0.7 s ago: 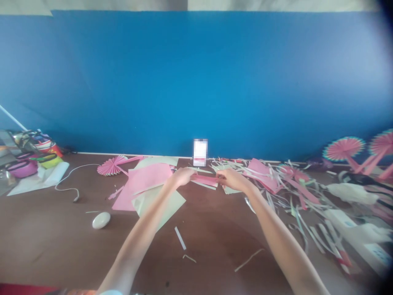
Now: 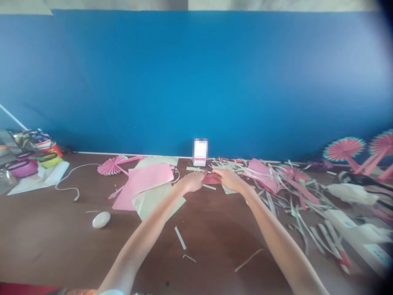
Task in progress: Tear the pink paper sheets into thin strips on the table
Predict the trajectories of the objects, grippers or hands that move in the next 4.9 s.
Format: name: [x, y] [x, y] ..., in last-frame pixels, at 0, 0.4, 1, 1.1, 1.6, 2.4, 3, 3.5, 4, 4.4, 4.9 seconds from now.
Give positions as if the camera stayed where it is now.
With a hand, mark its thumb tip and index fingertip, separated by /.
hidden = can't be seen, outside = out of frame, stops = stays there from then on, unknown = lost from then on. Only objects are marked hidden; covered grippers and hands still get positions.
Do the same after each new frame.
left hand: [203, 180]/[206, 177] [210, 180]/[204, 178] [211, 180]/[204, 177] [211, 180]/[204, 181] [209, 178]/[208, 174] [214, 175]/[209, 179] [210, 168]/[209, 166] [211, 171]/[213, 174] [213, 172]/[213, 171] [214, 178]/[212, 172] [212, 174]/[207, 183]
right hand: [215, 176]/[213, 178] [214, 174]/[210, 175] [215, 173]/[213, 167] [215, 173]/[213, 167] [213, 172]/[212, 170] [212, 171]/[210, 164] [213, 170]/[211, 159] [214, 169]/[210, 164] [215, 168]/[214, 167] [222, 163]/[222, 163] [219, 165]/[218, 161]

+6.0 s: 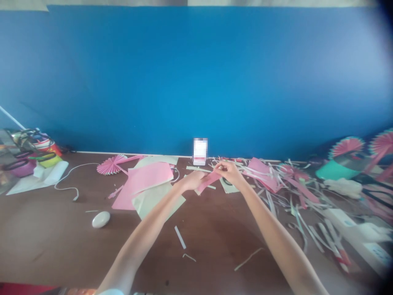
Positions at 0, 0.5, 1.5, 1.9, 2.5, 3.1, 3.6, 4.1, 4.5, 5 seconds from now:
left hand: [211, 176]/[204, 184] [208, 182]/[206, 184] [198, 186]/[204, 186] [198, 186]/[203, 184] [202, 187]/[203, 190] [212, 181]/[211, 183] [209, 180]/[208, 181] unknown
right hand: [215, 170]/[216, 171] [217, 169]/[216, 171] [211, 179]/[212, 182] [214, 178]/[211, 181] [213, 183]/[207, 184] [213, 180]/[210, 181] [212, 178]/[208, 178] [208, 181]/[207, 181] [210, 180]/[209, 180] [211, 179]/[210, 179]

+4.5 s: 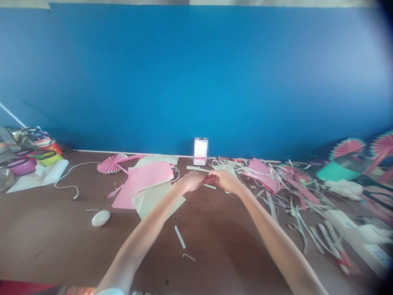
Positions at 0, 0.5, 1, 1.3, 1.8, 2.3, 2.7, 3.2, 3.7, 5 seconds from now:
left hand: [210, 181]/[205, 183] [209, 179]/[205, 180] [207, 181]/[204, 185] [208, 181]/[202, 187] [204, 184]/[197, 190] [204, 182]/[201, 186] [198, 184]/[199, 187] [199, 182]/[199, 185] [202, 181]/[194, 184] [204, 184]/[204, 181]

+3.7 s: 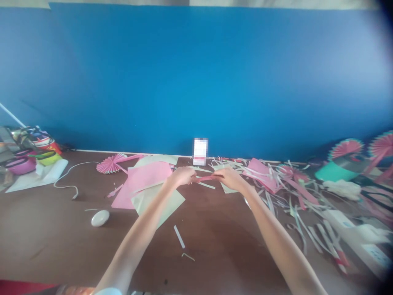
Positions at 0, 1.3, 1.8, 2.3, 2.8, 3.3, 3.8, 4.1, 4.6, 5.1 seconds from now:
left hand: [202, 181]/[194, 184] [204, 184]/[204, 181] [207, 181]/[204, 180] [206, 182]/[204, 181] [208, 183]/[210, 178] [208, 184]/[209, 179] [205, 182]/[207, 181] [204, 183]/[206, 177] [206, 179]/[205, 184] [210, 180]/[208, 185]

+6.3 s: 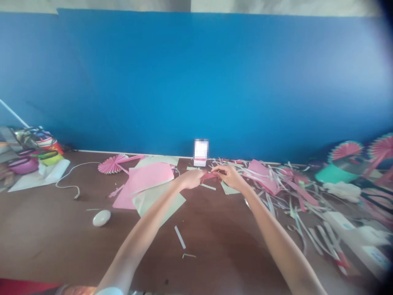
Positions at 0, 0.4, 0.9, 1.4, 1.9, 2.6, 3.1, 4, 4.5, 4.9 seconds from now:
folded pink paper sheet: [209, 175] [209, 176] [203, 182] [204, 183] [210, 177] [211, 179] [211, 179] [211, 183] [210, 180] [210, 177]
left hand: [200, 180]/[205, 181] [204, 180]/[209, 180] [211, 182]/[212, 179] [214, 182]/[211, 184] [212, 181]/[211, 184] [212, 179]/[209, 186] [209, 181]/[210, 183] [211, 184]/[207, 190] [207, 182]/[204, 187] [207, 179]/[204, 185]
right hand: [214, 173]/[212, 175] [213, 180]/[210, 175] [215, 174]/[213, 175] [215, 172]/[215, 176] [213, 178]/[211, 177] [214, 178]/[211, 180] [216, 179]/[213, 180] [215, 183]/[213, 187] [213, 183]/[210, 183] [213, 177]/[212, 181]

